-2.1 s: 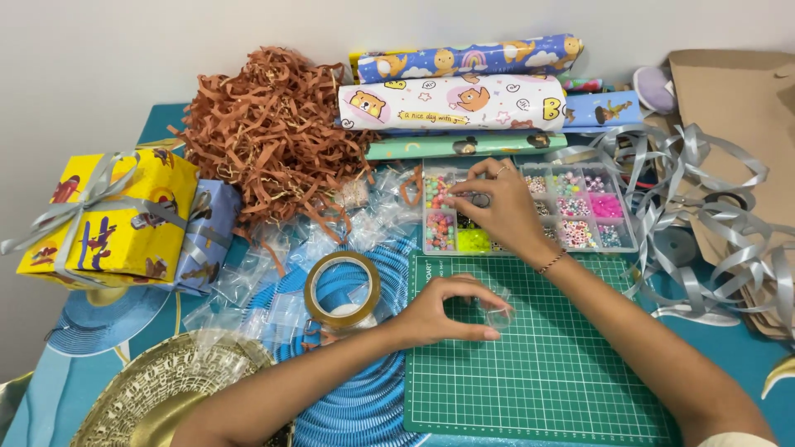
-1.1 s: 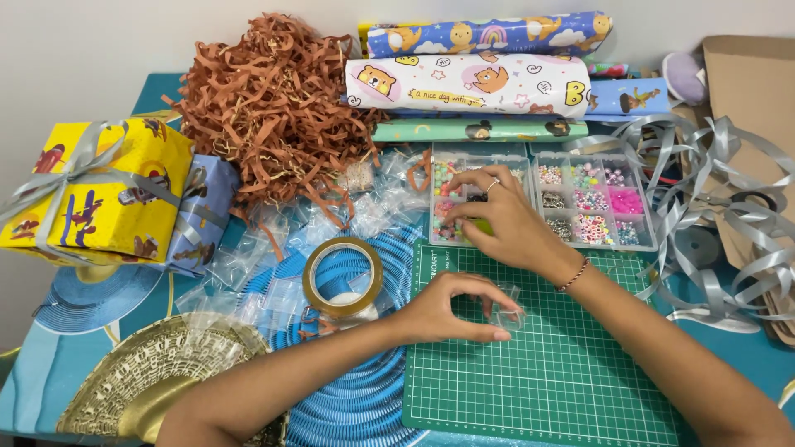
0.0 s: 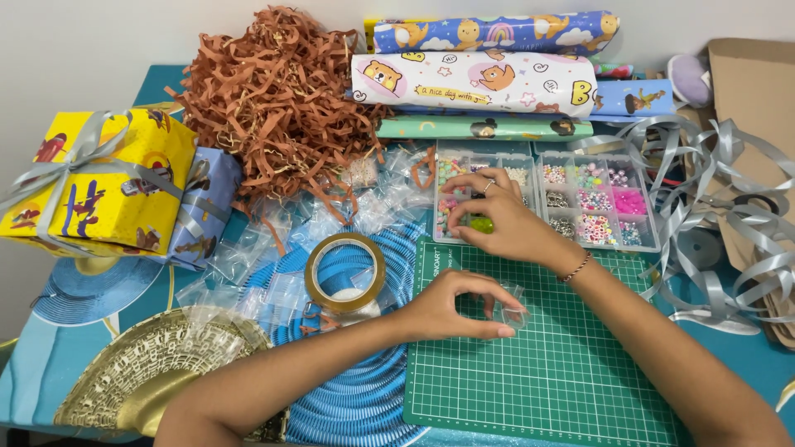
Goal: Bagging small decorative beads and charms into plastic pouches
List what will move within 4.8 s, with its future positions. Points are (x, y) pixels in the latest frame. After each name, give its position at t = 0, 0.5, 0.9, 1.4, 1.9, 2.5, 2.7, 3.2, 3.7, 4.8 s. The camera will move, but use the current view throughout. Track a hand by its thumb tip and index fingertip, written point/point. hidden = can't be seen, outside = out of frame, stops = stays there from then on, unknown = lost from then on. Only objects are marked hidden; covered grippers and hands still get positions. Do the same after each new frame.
small clear plastic pouch with blue beads: (512, 314) (512, 312) (502, 298) (504, 301) (506, 294) stops
small pale blue bead: hidden hidden (500, 276) (502, 293) hidden hidden hidden hidden hidden hidden
left hand: (511, 338)/(522, 310) (513, 336)/(523, 307) (495, 309)/(506, 283) (497, 316)/(508, 286) (498, 296)/(510, 280) (505, 304)/(505, 297) (506, 297)/(516, 297) (499, 286)/(509, 287) (505, 296)/(520, 277) (498, 298)/(505, 305)
right hand: (456, 234)/(451, 231) (456, 224)/(456, 223) (507, 273)/(499, 275) (511, 302)/(504, 302) (512, 292)/(502, 289) (510, 289)/(504, 282) (511, 285)/(505, 283) (512, 278)/(508, 277) (514, 273)/(508, 275) (516, 277)/(512, 280)

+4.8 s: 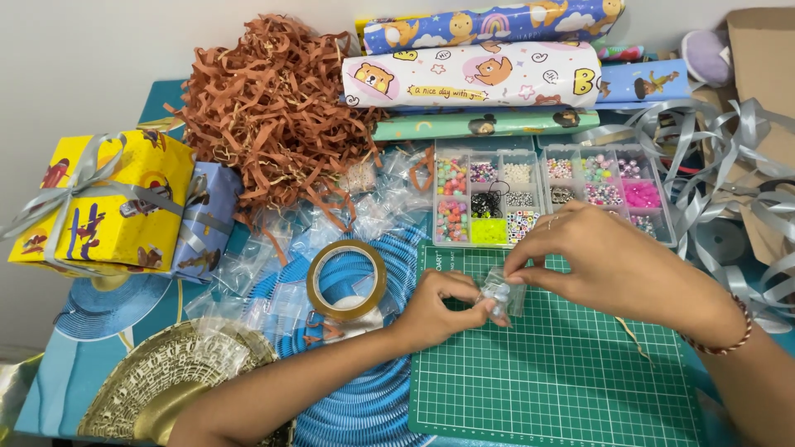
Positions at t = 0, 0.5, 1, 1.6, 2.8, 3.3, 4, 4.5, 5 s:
small clear plastic pouch with blue beads: (502, 294) (504, 286) (506, 291) (502, 300) (498, 297) (494, 317) (501, 329) (494, 321) (506, 313)
left hand: (498, 303)/(506, 311) (490, 295)/(502, 281) (493, 293)/(500, 280) (497, 296)/(502, 296) (495, 273)/(499, 280) (505, 290)/(509, 298) (506, 297)/(504, 306) (504, 295)/(506, 296) (509, 295)/(507, 287)
right hand: (514, 283)/(511, 285) (526, 273)/(514, 268) (520, 278)/(512, 276) (502, 294)/(497, 287) (503, 259)/(500, 246) (508, 298)/(511, 314) (511, 315)/(522, 331) (514, 304)/(505, 307) (520, 300)/(512, 308)

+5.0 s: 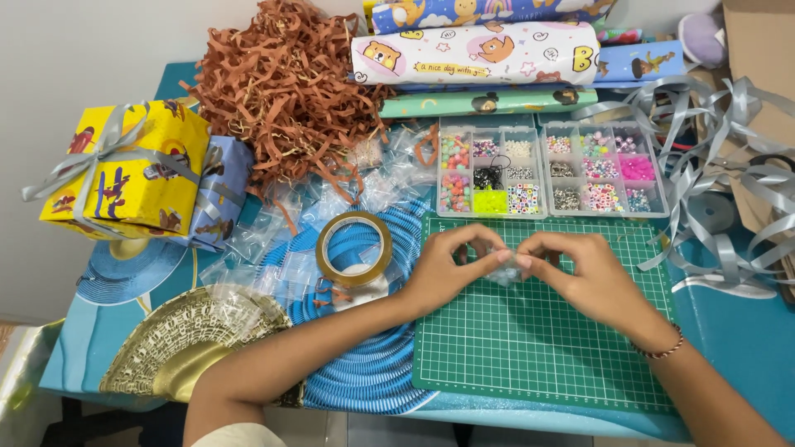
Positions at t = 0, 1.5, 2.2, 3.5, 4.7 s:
small clear plastic pouch with blue beads: (504, 269) (511, 254) stops
empty clear plastic pouch: hidden (485, 303) (525, 324) (509, 313) (509, 305)
left hand: (507, 254)/(506, 248) (502, 284)/(496, 276) (497, 332)/(536, 292) (514, 323)/(517, 306) (515, 322)/(510, 307)
right hand: (518, 262)/(510, 269) (515, 277)/(508, 279) (523, 276)/(525, 302) (562, 359)/(515, 315) (541, 321)/(512, 312)

